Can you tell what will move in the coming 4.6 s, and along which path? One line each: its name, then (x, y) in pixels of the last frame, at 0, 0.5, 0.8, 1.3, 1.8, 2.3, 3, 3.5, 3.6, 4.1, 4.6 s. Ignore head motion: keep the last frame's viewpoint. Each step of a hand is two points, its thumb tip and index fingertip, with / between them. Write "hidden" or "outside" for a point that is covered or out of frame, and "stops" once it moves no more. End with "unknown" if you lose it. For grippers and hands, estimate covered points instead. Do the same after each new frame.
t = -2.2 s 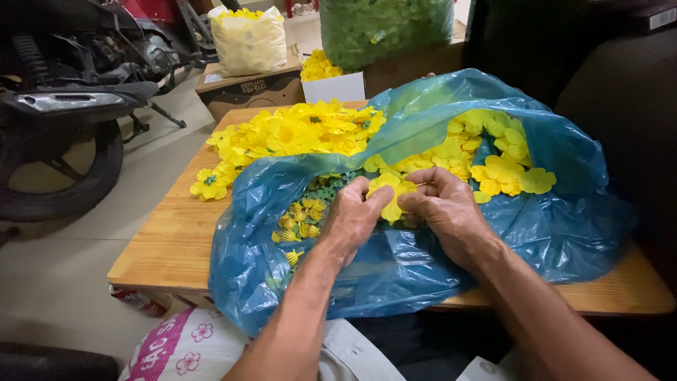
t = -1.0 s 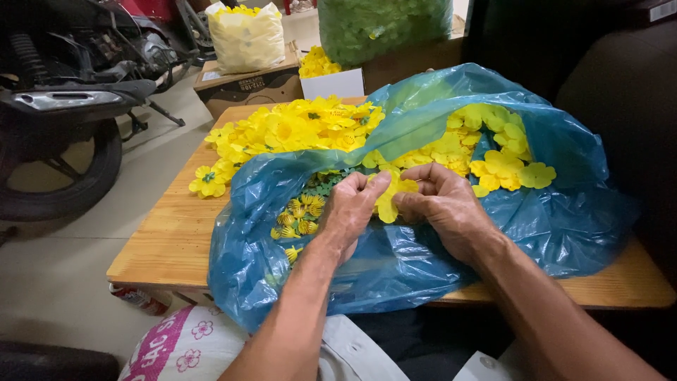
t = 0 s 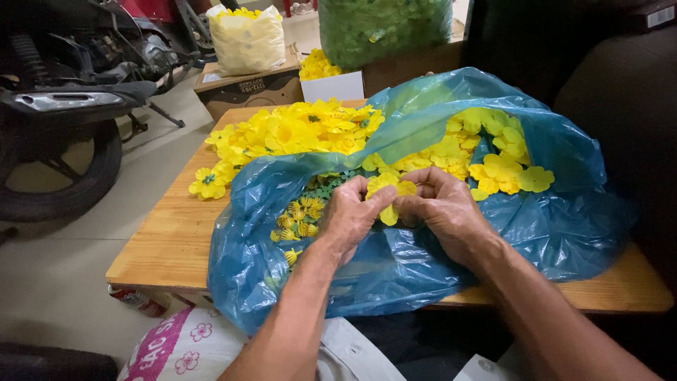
yellow artificial flower: (389, 195) (389, 191) (383, 189) (355, 176) (335, 125) (323, 147) (322, 156) (364, 168) (375, 173) (388, 182) (389, 186)
left hand: (402, 189)/(386, 199) (405, 191)/(391, 196) (384, 184)/(378, 187) (344, 169)/(339, 173) (320, 126)/(315, 130) (317, 141)/(308, 144) (317, 148)/(309, 152) (355, 163)/(349, 170) (368, 170)/(363, 178) (387, 184)/(385, 189) (385, 186)/(383, 190)
right hand: (393, 205)/(400, 181) (395, 200)/(403, 182) (395, 200)/(401, 181) (412, 185)/(416, 177) (311, 221)/(316, 194) (351, 214)/(357, 197) (330, 222)/(333, 209) (409, 156)/(409, 164) (420, 159)/(422, 162) (400, 182)/(401, 182) (399, 183)/(399, 183)

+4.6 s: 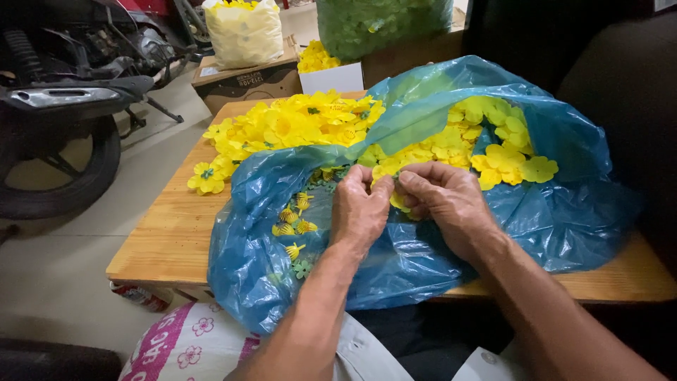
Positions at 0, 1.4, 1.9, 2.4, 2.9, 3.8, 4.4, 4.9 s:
yellow artificial flower: (390, 178) (389, 173) (409, 171) (410, 174) (406, 175) (392, 176) stops
left hand: (386, 178)/(384, 182) (354, 151)/(372, 171) (358, 159)/(364, 169) (392, 173)/(381, 176) (389, 181)/(377, 175) (381, 172)/(365, 167) (379, 174)/(366, 169) (378, 177)/(365, 165)
right hand: (401, 174)/(400, 174) (397, 169)/(402, 165) (406, 173)/(409, 181) (409, 164)/(410, 180) (406, 169)/(410, 178) (404, 166)/(418, 159) (410, 174)/(419, 165) (410, 175)/(416, 170)

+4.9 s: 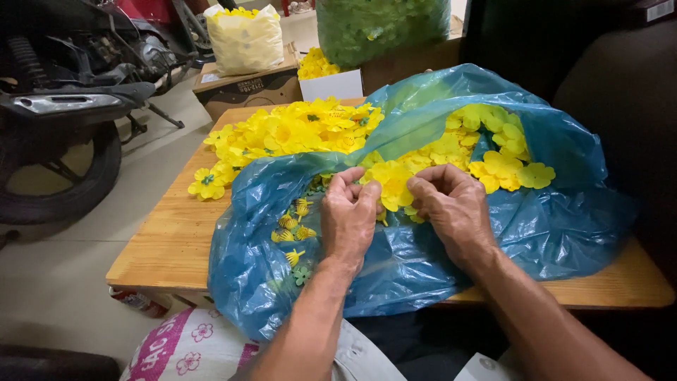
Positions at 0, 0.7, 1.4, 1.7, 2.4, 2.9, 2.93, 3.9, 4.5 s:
yellow artificial flower: (389, 184) (398, 182) (390, 164) hidden hidden hidden hidden hidden hidden
left hand: (376, 183)/(364, 171) (388, 168)/(369, 169) (390, 152)/(372, 144) (283, 89)/(251, 80) (382, 191)/(375, 185) (363, 190)/(367, 189) (364, 192)/(368, 190) (386, 187)/(387, 183) (386, 187)/(388, 182)
right hand: (408, 181)/(414, 176) (422, 172)/(420, 174) (429, 162)/(423, 171) (425, 163)/(422, 172) (408, 178)/(405, 182) (378, 232)/(376, 225) (378, 229)/(376, 220) (447, 210)/(438, 202) (439, 186)/(438, 183)

